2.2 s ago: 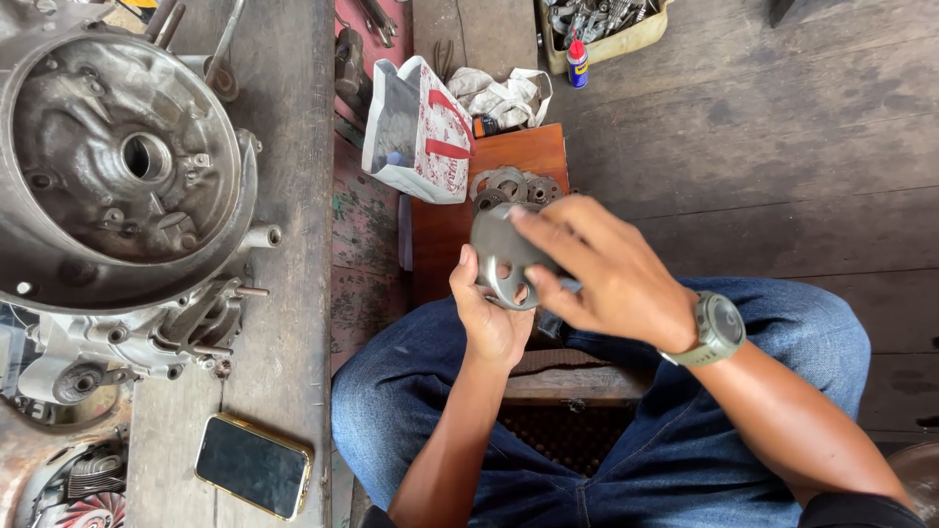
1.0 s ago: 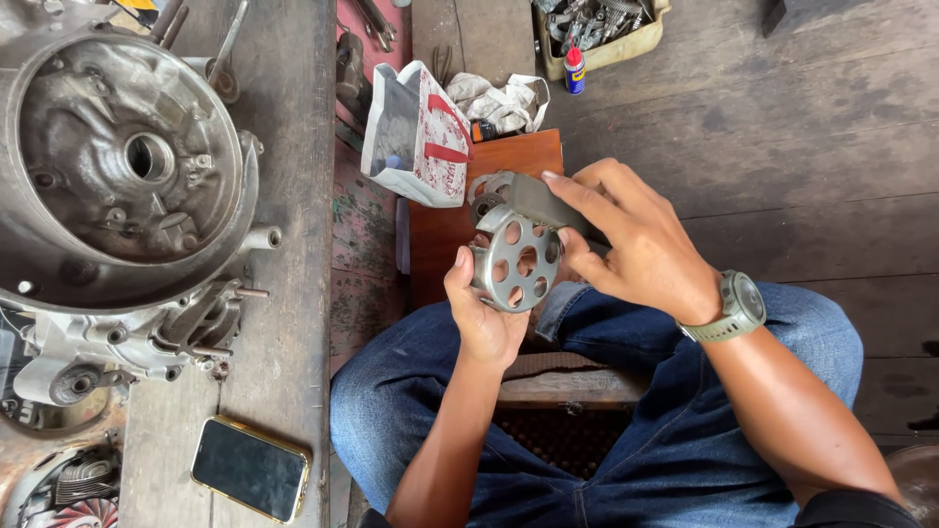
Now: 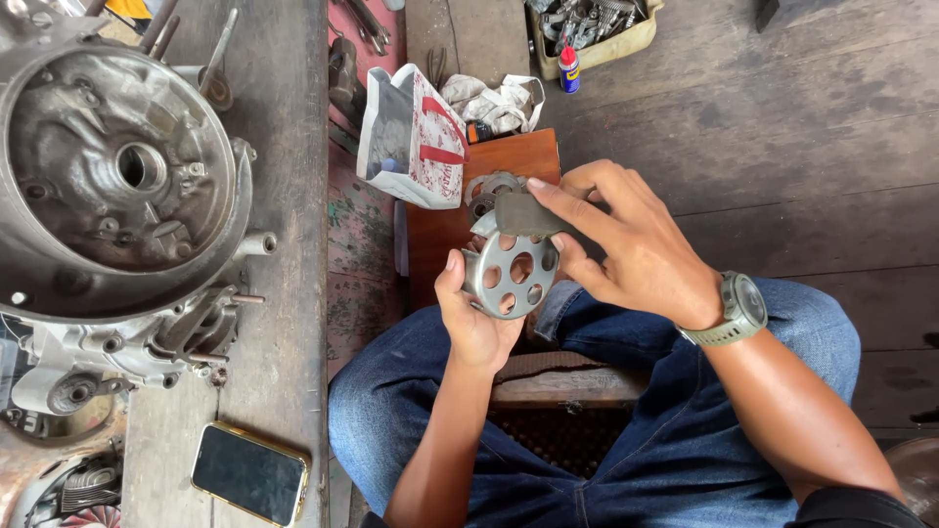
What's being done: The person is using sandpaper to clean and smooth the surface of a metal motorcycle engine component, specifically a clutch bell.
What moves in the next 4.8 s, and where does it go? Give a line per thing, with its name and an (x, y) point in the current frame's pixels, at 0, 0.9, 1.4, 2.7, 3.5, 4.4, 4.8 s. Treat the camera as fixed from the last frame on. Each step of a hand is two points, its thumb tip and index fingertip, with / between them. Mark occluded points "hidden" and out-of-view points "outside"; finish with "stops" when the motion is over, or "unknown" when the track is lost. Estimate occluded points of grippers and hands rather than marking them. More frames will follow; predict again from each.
round metal clutch bell with holes: (511, 265) (451, 253) (443, 252) (466, 246) (461, 246) (476, 248) (478, 246)
flat gray wire brush: (541, 216) (511, 247) (506, 251) (492, 289) (495, 279) stops
left hand: (445, 238)/(517, 223) (371, 241)/(436, 227) (364, 238)/(428, 231) (396, 249)/(467, 221) (410, 262)/(458, 207) (425, 258)/(471, 204) (423, 255)/(480, 209)
right hand: (558, 234)/(534, 193) (535, 262)/(506, 225) (530, 269)/(502, 234) (509, 300)/(475, 271) (508, 292)/(475, 259) stops

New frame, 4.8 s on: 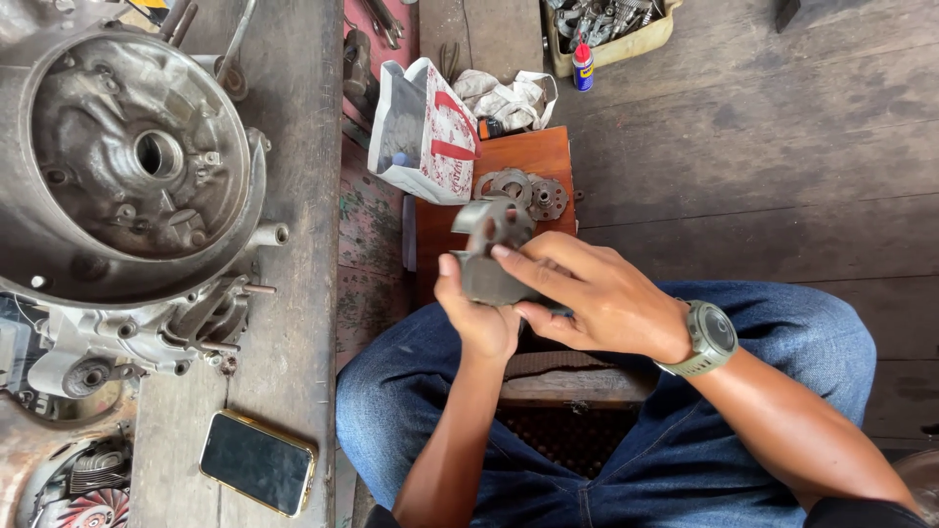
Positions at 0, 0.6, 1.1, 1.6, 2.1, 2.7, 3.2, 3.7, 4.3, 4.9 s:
round metal clutch bell with holes: (494, 246) (511, 251) (518, 249) (522, 252) (523, 263) stops
flat gray wire brush: (508, 282) (512, 269) (508, 281) (508, 273) (535, 231) (528, 240) (544, 216) (542, 226) (550, 207) (537, 224)
left hand: (440, 254)/(498, 209) (447, 234)/(511, 236) (461, 233)/(513, 240) (454, 226)/(518, 235) (475, 248)/(519, 246) (472, 255)/(516, 245) (478, 236)/(516, 240) (482, 246)/(513, 250) (471, 230)/(517, 226) (479, 247)/(519, 246)
right hand: (523, 300)/(497, 256) (527, 289)/(504, 236) (530, 297)/(497, 248) (528, 292)/(506, 249) (546, 259)/(530, 203) (542, 268)/(523, 217) (553, 246)/(540, 189) (547, 252)/(536, 193) (557, 234)/(546, 195) (547, 247)/(530, 213)

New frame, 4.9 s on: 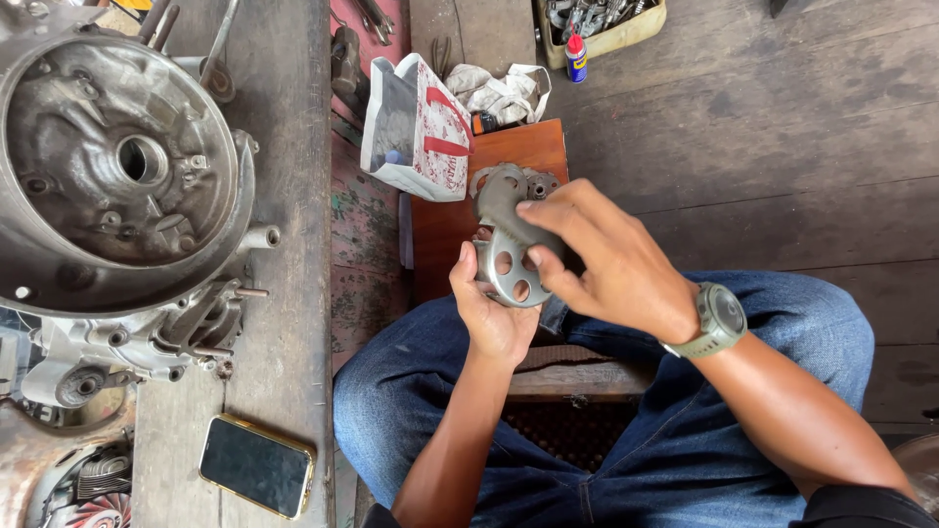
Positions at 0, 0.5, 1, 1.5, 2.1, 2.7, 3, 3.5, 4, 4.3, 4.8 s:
round metal clutch bell with holes: (515, 261) (503, 257) (495, 252) (475, 245) stops
flat gray wire brush: (525, 223) (507, 224) (493, 224) (478, 221) (512, 188) (485, 218) (478, 216) (472, 229) (484, 215) stops
left hand: (469, 247)/(509, 245) (450, 245)/(494, 253) (434, 237)/(484, 226) (405, 232)/(455, 215) (396, 231)/(449, 215) (403, 235)/(455, 219) (398, 238)/(448, 220) (393, 232)/(435, 225) (398, 237)/(445, 232) (395, 235)/(443, 238) (403, 244)/(445, 238)
right hand: (535, 246)/(518, 212) (529, 253)/(502, 213) (561, 270)/(494, 211) (543, 270)/(495, 228) (556, 223)/(516, 188) (539, 256)/(504, 206) (536, 254)/(496, 213) (538, 260)/(495, 233) (546, 250)/(507, 216) (545, 255)/(505, 224) (548, 257)/(508, 229)

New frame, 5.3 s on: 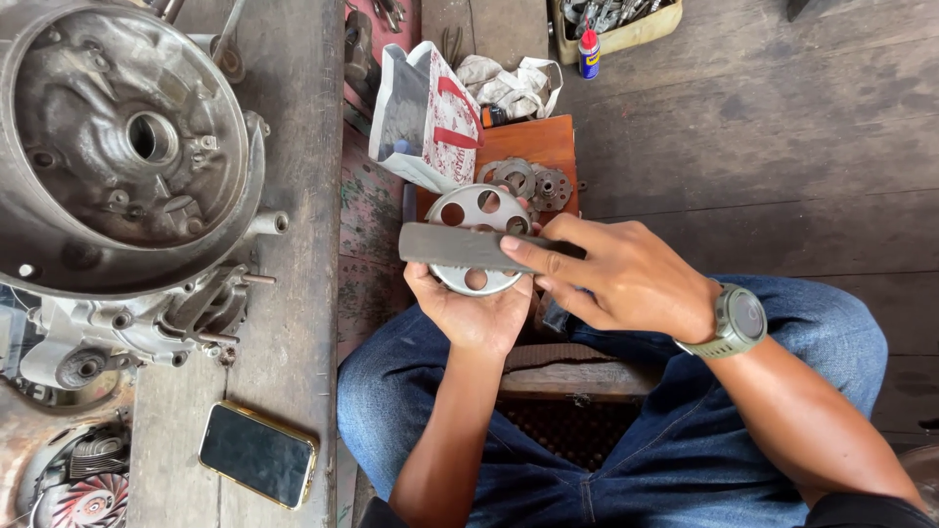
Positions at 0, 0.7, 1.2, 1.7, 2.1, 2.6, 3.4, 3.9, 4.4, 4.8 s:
round metal clutch bell with holes: (478, 239) (481, 238) (482, 239) (489, 238) (490, 239) (486, 238) (489, 238) (479, 203) (442, 103) (468, 174)
flat gray wire brush: (481, 251) (485, 237) (489, 226) (503, 205) (500, 214) (487, 237) (500, 218) (499, 165) (499, 58) (505, 139)
left hand: (411, 231)/(456, 215) (408, 229)/(458, 211) (413, 225)/(470, 211) (420, 230)/(473, 222) (421, 229)/(471, 226) (421, 236)/(472, 223) (421, 226)/(477, 231) (406, 196)/(467, 176) (350, 108)/(420, 62) (405, 171)/(470, 118)
right hand: (549, 274)/(505, 247) (552, 267)/(508, 237) (557, 256)/(514, 227) (566, 242)/(524, 207) (562, 249)/(519, 213) (555, 264)/(511, 234) (563, 253)/(518, 217) (564, 211)/(527, 161) (581, 121)/(538, 45) (572, 183)/(530, 125)

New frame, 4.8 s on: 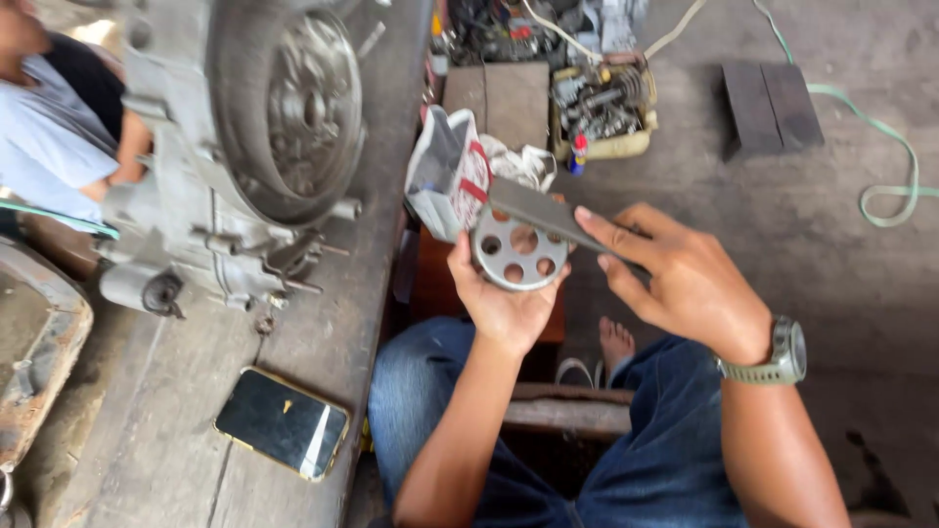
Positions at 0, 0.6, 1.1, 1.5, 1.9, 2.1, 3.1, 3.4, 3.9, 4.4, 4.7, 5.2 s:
round metal clutch bell with holes: (521, 243) (526, 261) (535, 265) (545, 264) (541, 282) (538, 285) (528, 275) (529, 277) (528, 278) (535, 282) (532, 278) (528, 268)
flat gray wire brush: (558, 220) (565, 240) (553, 246) (569, 241) (562, 263) (539, 285) (540, 277) (538, 282) (549, 262) stops
left hand: (467, 233)/(529, 198) (471, 236)/(506, 269) (489, 231)/(521, 256) (505, 228)/(537, 245) (494, 248)/(538, 252) (489, 255)/(533, 255) (486, 250)/(516, 254) (486, 257)/(520, 252) (479, 257)/(511, 257) (488, 259)/(520, 255) (484, 253)/(520, 249) (481, 241)/(512, 242)
right hand: (609, 264)/(581, 213) (603, 283)/(584, 241) (589, 288)/(571, 247) (599, 286)/(585, 246) (589, 308)/(574, 272) (575, 318)/(554, 290) (583, 305)/(559, 279) (580, 311)/(554, 284) (589, 303)/(569, 269) (591, 303)/(570, 264) (585, 302)/(565, 266) (582, 299)/(563, 261)

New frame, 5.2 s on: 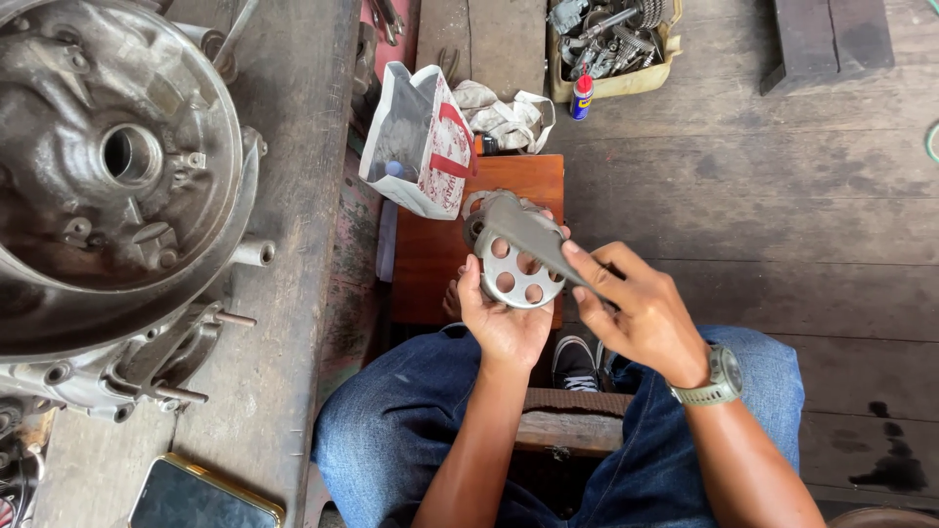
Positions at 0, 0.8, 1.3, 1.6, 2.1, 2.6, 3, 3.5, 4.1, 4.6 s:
flat gray wire brush: (546, 245) (534, 259) (548, 239) (535, 252) (549, 238) (531, 255) (532, 257) (542, 247) (542, 249) (527, 268)
left hand: (469, 228)/(505, 228) (456, 246)/(498, 232) (448, 235)/(498, 242) (445, 224)/(495, 233) (451, 235)/(498, 240) (460, 236)/(497, 232) stops
right hand: (585, 289)/(564, 246) (575, 299)/(553, 262) (588, 286)/(570, 248) (576, 295)/(555, 256) (584, 284)/(566, 245) (570, 297)/(549, 259) (574, 296)/(552, 261) (582, 291)/(560, 250) (584, 291)/(561, 252) (570, 300)/(543, 267)

